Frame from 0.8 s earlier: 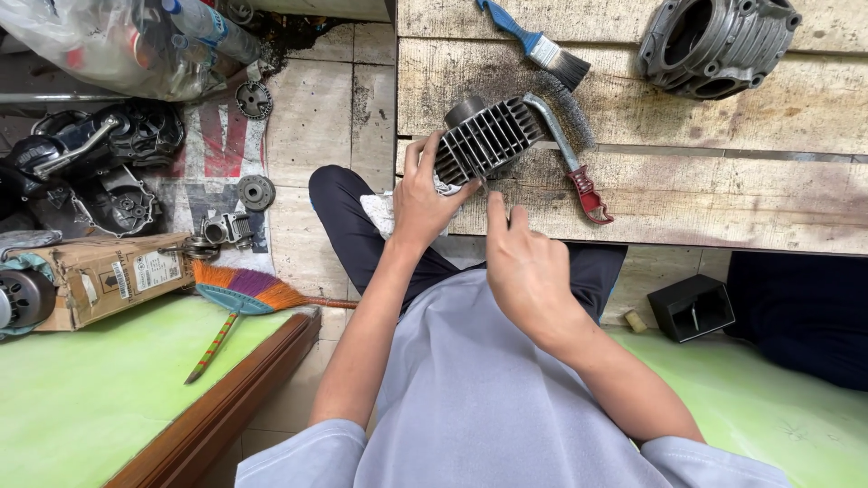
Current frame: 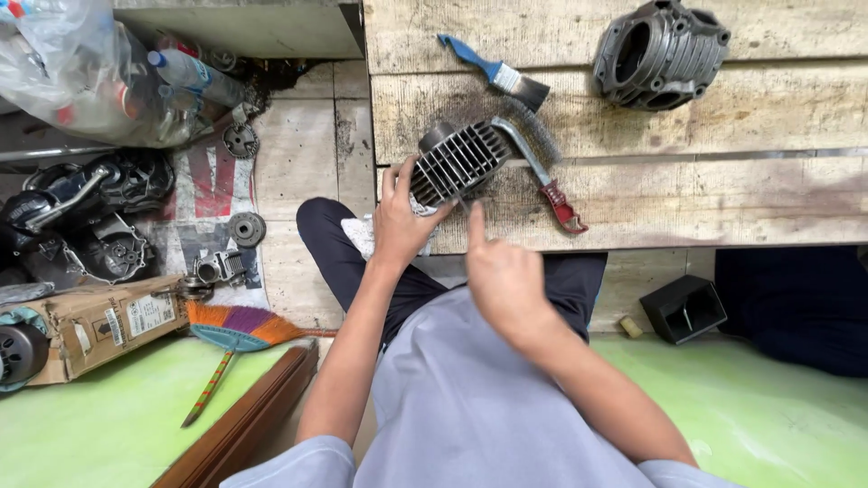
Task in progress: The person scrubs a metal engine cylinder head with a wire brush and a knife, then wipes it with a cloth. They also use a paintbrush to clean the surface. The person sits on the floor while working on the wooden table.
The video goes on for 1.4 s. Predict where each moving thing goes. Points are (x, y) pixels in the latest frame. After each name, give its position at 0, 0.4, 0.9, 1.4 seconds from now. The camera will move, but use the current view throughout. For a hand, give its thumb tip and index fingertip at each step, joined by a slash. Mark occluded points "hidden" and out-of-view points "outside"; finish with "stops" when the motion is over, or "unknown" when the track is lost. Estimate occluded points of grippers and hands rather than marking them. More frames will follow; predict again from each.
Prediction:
small thin-bladed knife: (465, 206) (461, 184) (454, 180) (461, 189)
right hand: (481, 246)/(476, 207) (486, 218)/(469, 189) (475, 210)/(456, 187) (490, 220)/(471, 195)

